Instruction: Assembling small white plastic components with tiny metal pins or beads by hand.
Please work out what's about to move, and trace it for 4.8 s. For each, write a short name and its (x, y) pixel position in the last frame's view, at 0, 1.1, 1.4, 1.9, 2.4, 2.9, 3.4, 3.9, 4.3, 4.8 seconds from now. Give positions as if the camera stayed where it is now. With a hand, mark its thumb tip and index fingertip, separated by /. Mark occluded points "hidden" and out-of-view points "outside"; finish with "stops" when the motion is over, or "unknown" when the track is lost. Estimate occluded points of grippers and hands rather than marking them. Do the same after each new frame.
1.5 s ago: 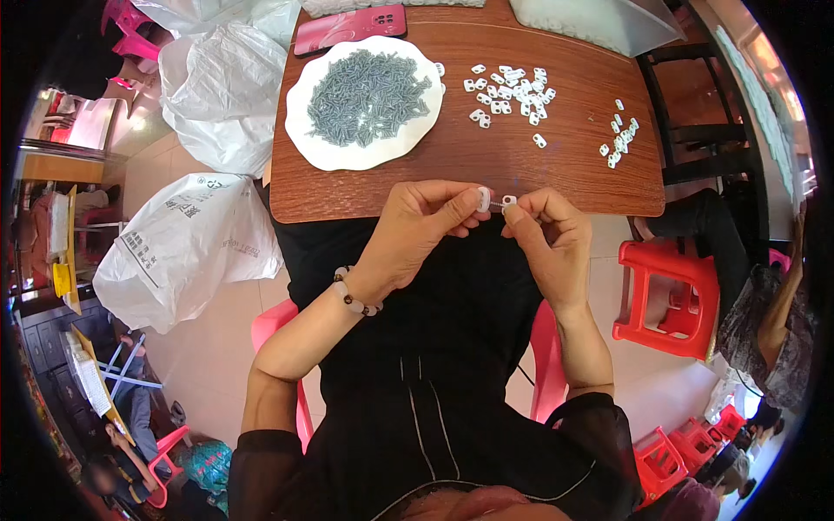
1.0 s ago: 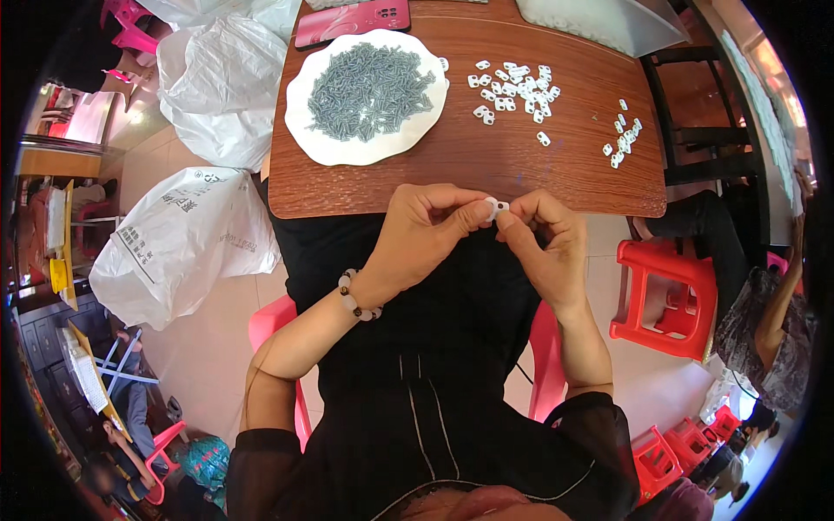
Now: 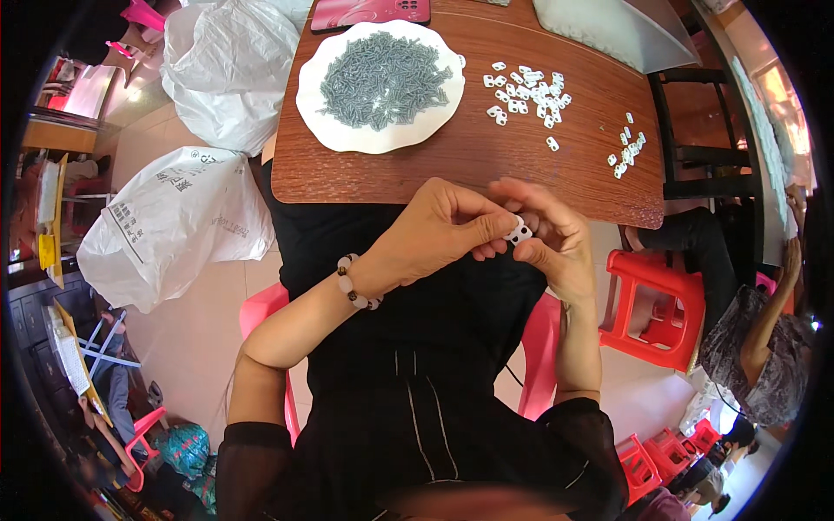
white plastic cord-lock shell: (513, 228) (522, 215) (524, 211) (524, 198) (521, 179) hidden hidden hidden hidden hidden
white plastic two-hole insert: (494, 111) (494, 111) (494, 111) (494, 111) (494, 111) (494, 111) (494, 111) (495, 113) (507, 108) (518, 169)
left hand: (511, 221)/(513, 232) (509, 260)/(514, 271) (521, 198)/(524, 220) (516, 188)/(524, 206) (507, 174)/(517, 187) (484, 163)/(499, 175) (475, 166)/(489, 181) (477, 166)/(491, 182) (486, 172)/(496, 181) (388, 106)/(383, 88)
right hand: (512, 245)/(515, 188) (497, 284)/(499, 251) (541, 225)/(514, 186) (543, 202)/(516, 174) (518, 185)/(517, 165) outside (523, 93)/(521, 84) (504, 117)/(507, 107) (512, 112)/(516, 105) (515, 178)/(514, 167)

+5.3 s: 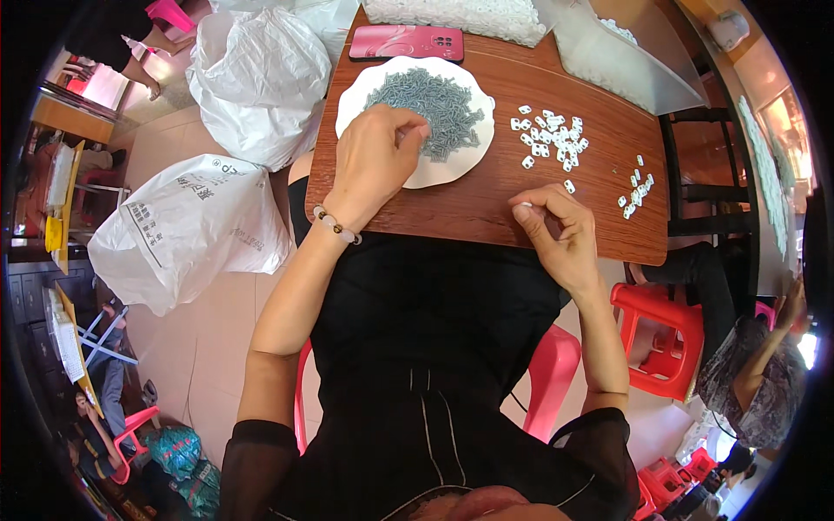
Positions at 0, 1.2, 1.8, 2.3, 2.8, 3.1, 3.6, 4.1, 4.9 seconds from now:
white plastic two-hole insert: (525, 206) hidden hidden (532, 219) (528, 229) (527, 232) stops
tiny metal spring: hidden (468, 144) (504, 189) (517, 217) (519, 223) stops
left hand: (423, 133)/(421, 128) (465, 141)/(470, 141) (498, 190)/(495, 190) (510, 212)/(508, 217) (513, 219)/(513, 221) (515, 223)/(512, 224) stops
right hand: (518, 211)/(518, 203) (476, 151)/(470, 158) (515, 203)/(510, 199) (533, 223)/(528, 214) (533, 229)/(528, 231) (534, 233)/(528, 237) (532, 233)/(529, 243) stops

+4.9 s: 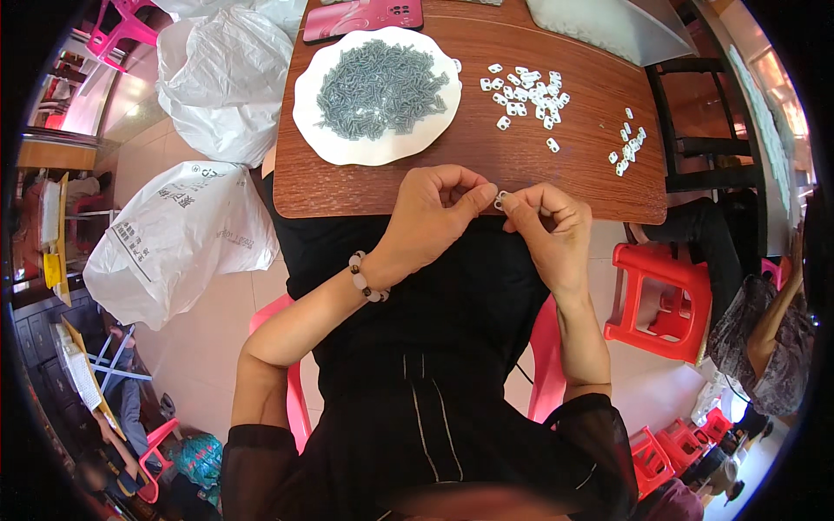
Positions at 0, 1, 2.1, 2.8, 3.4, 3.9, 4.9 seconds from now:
white plastic two-hole insert: (502, 199) (507, 196) (514, 197) (557, 192) (547, 195) (548, 193) (531, 200)
white plastic cord-lock shell: hidden hidden hidden hidden (526, 76) (538, 129) (493, 226)
tiny metal spring: (496, 194) (498, 188) (505, 190) (549, 185) (539, 187) (540, 185) (523, 193)
left hand: (492, 192)/(491, 196) (489, 177)/(493, 195) (476, 177)/(488, 175) (513, 133)/(510, 113) (522, 78)/(519, 67) (542, 140)/(535, 126) (490, 222)/(499, 210)
right hand: (509, 202)/(507, 209) (515, 195)/(511, 204) (520, 196)/(516, 204) (565, 194)/(559, 204) (555, 196)/(551, 204) (553, 195)/(550, 202) (541, 197)/(536, 208)

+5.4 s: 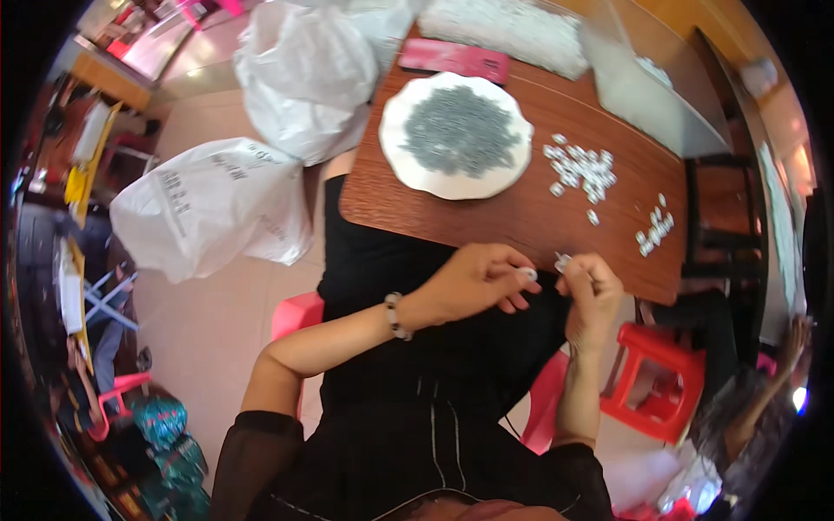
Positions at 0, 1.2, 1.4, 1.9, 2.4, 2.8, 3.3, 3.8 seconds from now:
white plastic two-hole insert: (563, 262) (541, 276) (538, 276) (536, 276) (534, 277) (536, 282) (543, 295) (545, 303)
white plastic cord-lock shell: (528, 274) (523, 259) (523, 259) (525, 263) (529, 272) (531, 276) (537, 287) (540, 295)
tiny metal spring: (558, 255) (535, 270) (532, 270) (531, 270) hidden hidden hidden hidden
left hand: (528, 276)/(533, 272) (515, 253)/(524, 257) (515, 252)/(524, 258) (516, 257)/(524, 261) (524, 264)/(528, 269) (522, 268)/(529, 271) (528, 282)/(535, 285) (533, 288)/(537, 296)
right hand: (573, 263)/(566, 271) (550, 274)/(548, 285) (545, 274)/(544, 286) (543, 276)/(544, 287) (539, 276)/(540, 286) (538, 283)/(539, 278) (545, 307)/(539, 254) (548, 326)/(523, 269)

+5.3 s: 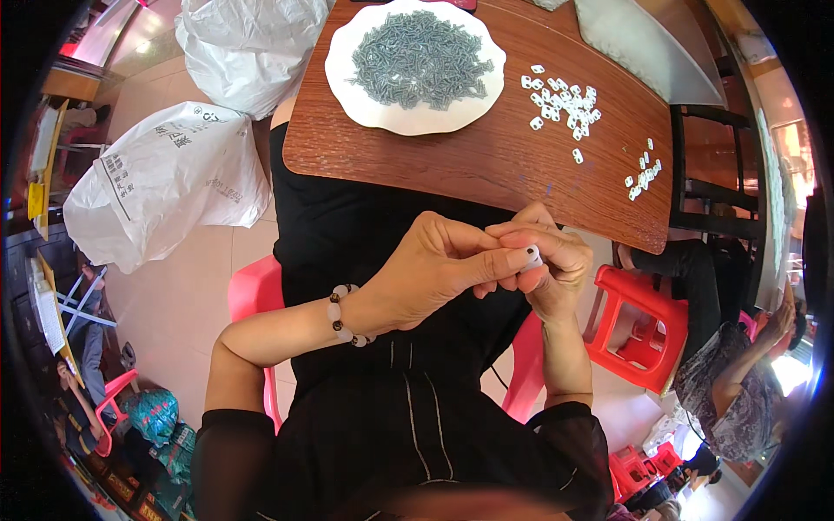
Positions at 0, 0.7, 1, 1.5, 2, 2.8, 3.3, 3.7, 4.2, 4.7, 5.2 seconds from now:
white plastic cord-lock shell: (530, 258) (530, 255) (526, 249) (518, 229) (515, 219) (514, 218) (597, 149) hidden hidden hidden hidden
left hand: (519, 260)/(520, 271) (514, 257)/(521, 270) (509, 250)/(518, 264) (506, 227)/(516, 234) (500, 220)/(510, 228) (501, 217)/(508, 232) (487, 208)/(499, 224) (478, 192)/(489, 210) (434, 151)/(453, 176) outside outside
right hand: (524, 289)/(501, 236) (525, 278)/(501, 236) (522, 271)/(499, 233) (533, 250)/(495, 205) (533, 239)/(494, 193) (512, 231)/(490, 200) (599, 153)/(587, 130) (679, 30)/(686, 29) outside outside outside

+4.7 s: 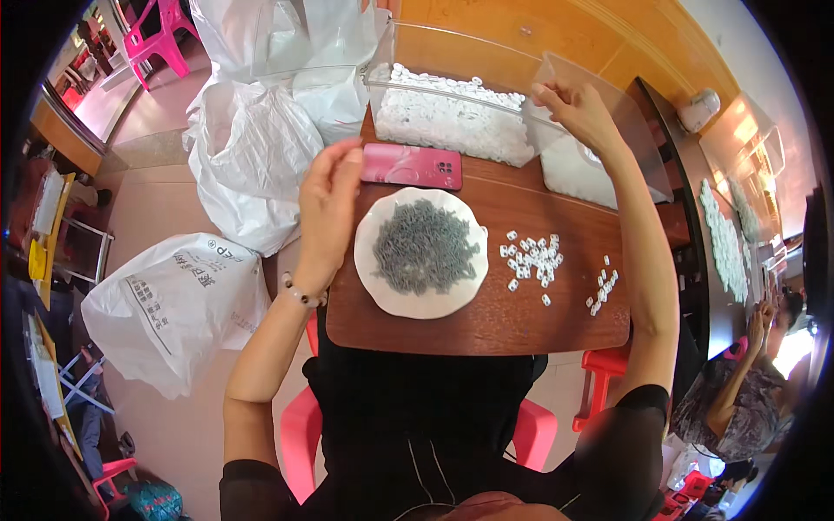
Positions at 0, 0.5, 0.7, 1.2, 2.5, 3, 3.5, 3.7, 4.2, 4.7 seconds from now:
handful of white plastic pieces: hidden hidden hidden (485, 106) (568, 94) (541, 210) (521, 242) (517, 242) (529, 247) (530, 245)
left hand: (357, 154)/(358, 139) (431, 127)/(427, 89) (428, 115)/(426, 91) (421, 117)/(418, 97) (421, 112)/(417, 90) (420, 109)/(416, 87) stops
right hand: (533, 90)/(538, 96) (471, 124)/(490, 114) (464, 137)/(483, 116) (474, 120)/(478, 116) (548, 72)/(545, 87) (525, 220)/(527, 221) (511, 250)/(517, 235) (506, 258)/(510, 230) (560, 221)/(524, 219) (559, 232)/(537, 204)

